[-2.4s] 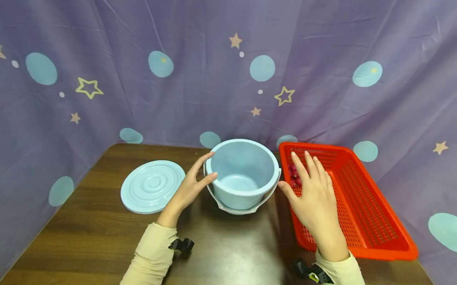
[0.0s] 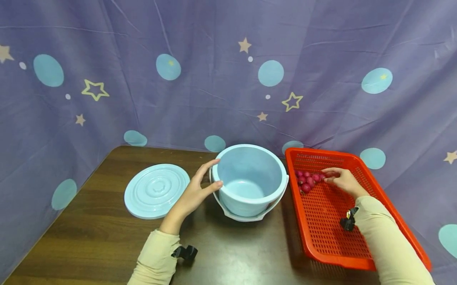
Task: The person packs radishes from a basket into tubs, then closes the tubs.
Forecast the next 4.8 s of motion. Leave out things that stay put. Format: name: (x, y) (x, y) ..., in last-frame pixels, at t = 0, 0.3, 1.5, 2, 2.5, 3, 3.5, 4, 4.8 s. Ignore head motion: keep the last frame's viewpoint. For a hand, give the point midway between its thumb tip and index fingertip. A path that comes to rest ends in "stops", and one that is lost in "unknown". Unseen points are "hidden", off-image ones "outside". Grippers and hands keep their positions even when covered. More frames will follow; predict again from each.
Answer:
small red radish: (322, 177) (322, 177) (324, 166) (323, 162) (311, 163) (283, 168) (269, 175) (265, 182) hidden
right hand: (318, 176) (316, 177) (319, 167) (316, 163) (306, 166) (280, 169) (264, 177) (264, 176) (298, 163)

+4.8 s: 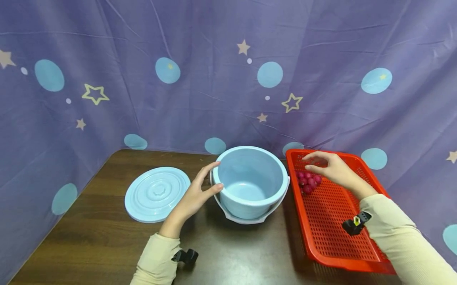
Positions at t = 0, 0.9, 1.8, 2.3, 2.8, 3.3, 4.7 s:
small red radish: (317, 179) (317, 179) (317, 178) (322, 172) (320, 166) (314, 162) (266, 177)
right hand: (298, 164) (313, 175) (312, 179) (314, 173) (312, 167) (307, 164) (258, 179)

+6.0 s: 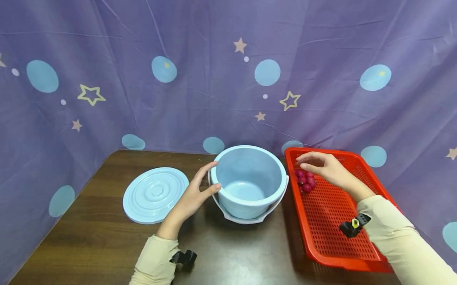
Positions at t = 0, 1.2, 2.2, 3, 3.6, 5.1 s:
small red radish: (311, 181) (310, 179) (312, 175) (314, 166) (299, 164) (255, 190)
right hand: (293, 164) (306, 178) (308, 176) (308, 165) (293, 166) (252, 188)

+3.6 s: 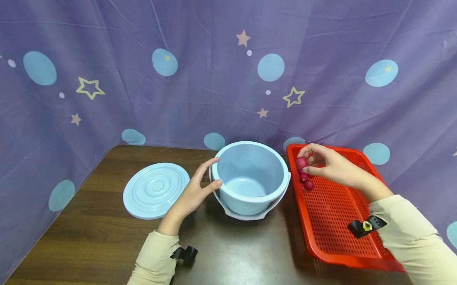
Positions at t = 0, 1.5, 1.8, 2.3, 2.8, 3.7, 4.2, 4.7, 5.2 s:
small red radish: (301, 163) (256, 189) (246, 188) (230, 188) stops
right hand: (296, 164) (253, 187) (254, 184) (272, 173) (296, 167) (305, 175) (302, 183) (302, 185) (305, 181)

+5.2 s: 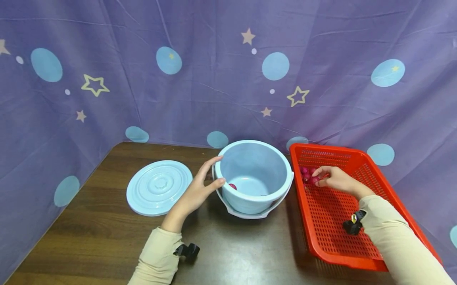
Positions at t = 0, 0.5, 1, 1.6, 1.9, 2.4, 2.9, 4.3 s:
small red radish: (314, 180) (316, 172) (310, 165) (289, 166) (278, 166) (263, 179) (259, 187) hidden
right hand: (308, 181) (310, 173) (303, 167) (283, 167) (272, 168) (257, 181) (253, 185) (299, 169)

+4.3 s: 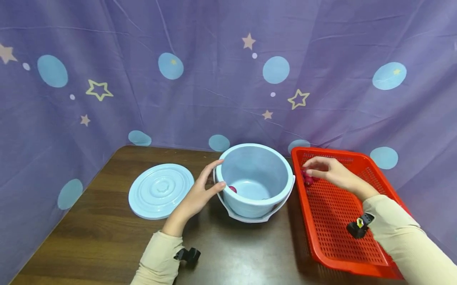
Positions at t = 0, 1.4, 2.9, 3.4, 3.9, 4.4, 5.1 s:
small red radish: (308, 180) (310, 185) (312, 174) (315, 166) (301, 169) (277, 180) (266, 187)
right hand: (300, 171) (298, 191) (306, 175) (309, 167) (295, 169) (272, 181) (260, 190)

